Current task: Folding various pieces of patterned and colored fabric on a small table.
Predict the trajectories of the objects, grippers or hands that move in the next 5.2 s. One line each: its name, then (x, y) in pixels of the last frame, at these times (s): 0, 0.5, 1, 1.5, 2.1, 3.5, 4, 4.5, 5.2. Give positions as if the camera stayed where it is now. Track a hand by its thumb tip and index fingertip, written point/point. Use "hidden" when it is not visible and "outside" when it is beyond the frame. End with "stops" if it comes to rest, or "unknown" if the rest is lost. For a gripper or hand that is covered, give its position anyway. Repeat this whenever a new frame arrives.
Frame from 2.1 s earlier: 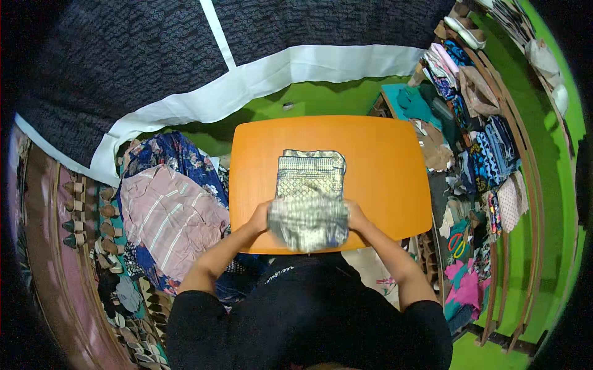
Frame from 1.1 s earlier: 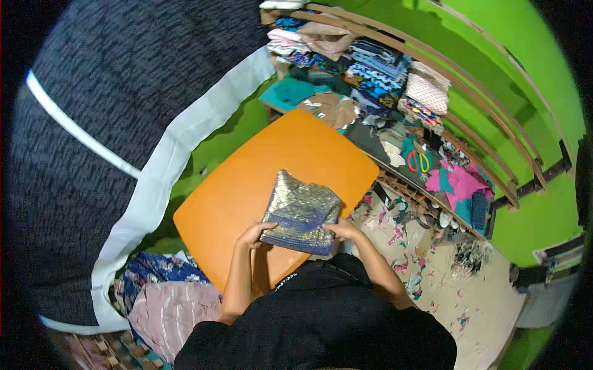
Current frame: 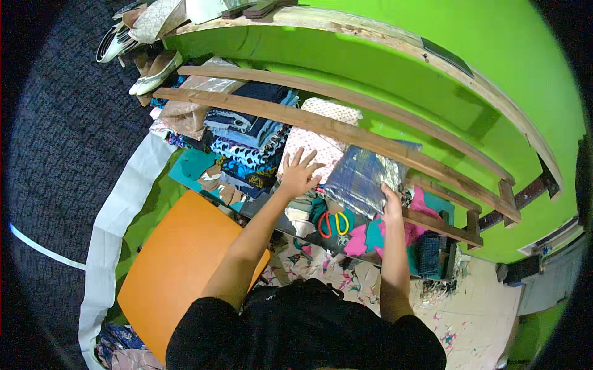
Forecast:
shiny gold and blue patterned fabric: (369, 176) (313, 135) (310, 138) (311, 140) (307, 146) stops
pink striped cloth with blue border: (134, 361) (134, 361) (134, 361) (134, 361) (134, 361) outside outside outside (145, 358)
left hand: (319, 179)/(320, 165) (314, 181)/(313, 169) (316, 181)/(311, 177) (276, 212)/(275, 201) (204, 358)/(200, 353) outside outside outside outside
right hand: (381, 184)/(380, 177) (320, 140)/(319, 136) (320, 144)/(323, 138) (332, 163)/(350, 151) (228, 299)/(226, 289) (153, 369)/(147, 366) outside outside/(152, 369) (143, 350)/(141, 349)

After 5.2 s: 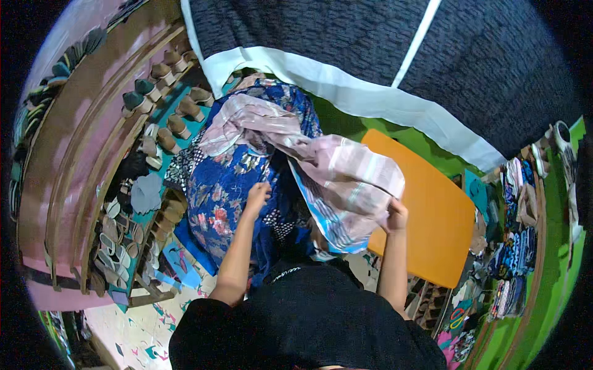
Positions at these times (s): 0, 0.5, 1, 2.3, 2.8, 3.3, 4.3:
pink striped cloth with blue border: (329, 171) (391, 192) (435, 178) (431, 190) (411, 205) (439, 178) (419, 208)
left hand: (267, 183)/(269, 186) (305, 115)/(300, 116) (467, 108)/(449, 82) (402, 189)/(418, 193) (372, 216)/(372, 219) (392, 98)/(396, 101) (385, 188)/(385, 190)
right hand: (392, 199)/(381, 189) (480, 245)/(477, 232) (443, 255)/(445, 243) (418, 237)/(420, 229) (434, 230)/(444, 233) (490, 187)/(487, 184) (437, 246)/(432, 244)

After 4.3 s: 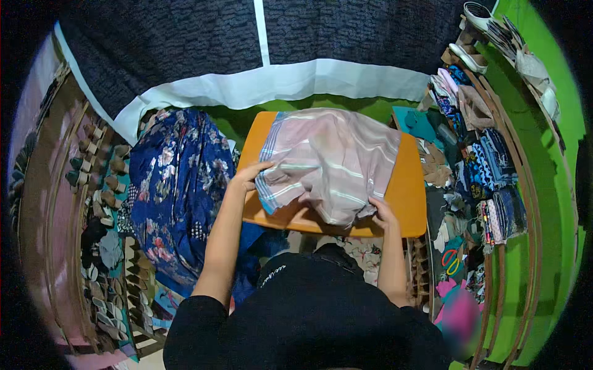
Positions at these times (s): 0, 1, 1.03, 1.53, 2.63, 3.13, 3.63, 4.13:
pink striped cloth with blue border: (329, 165) (324, 233) (324, 235) (339, 265) (350, 279) (335, 269) (331, 267) (330, 251)
left hand: (269, 160)/(276, 162) (244, 280)/(243, 277) (245, 283)/(244, 280) (248, 310)/(247, 309) (281, 318)/(279, 316) (296, 323)/(297, 320) (294, 321)/(296, 321) (291, 330)/(295, 329)
right hand: (373, 195)/(367, 195) (380, 300)/(382, 297) (379, 304)/(381, 302) (395, 320)/(396, 315) (398, 320)/(400, 311) (306, 343)/(302, 330) (305, 350)/(298, 341) (331, 288)/(323, 286)

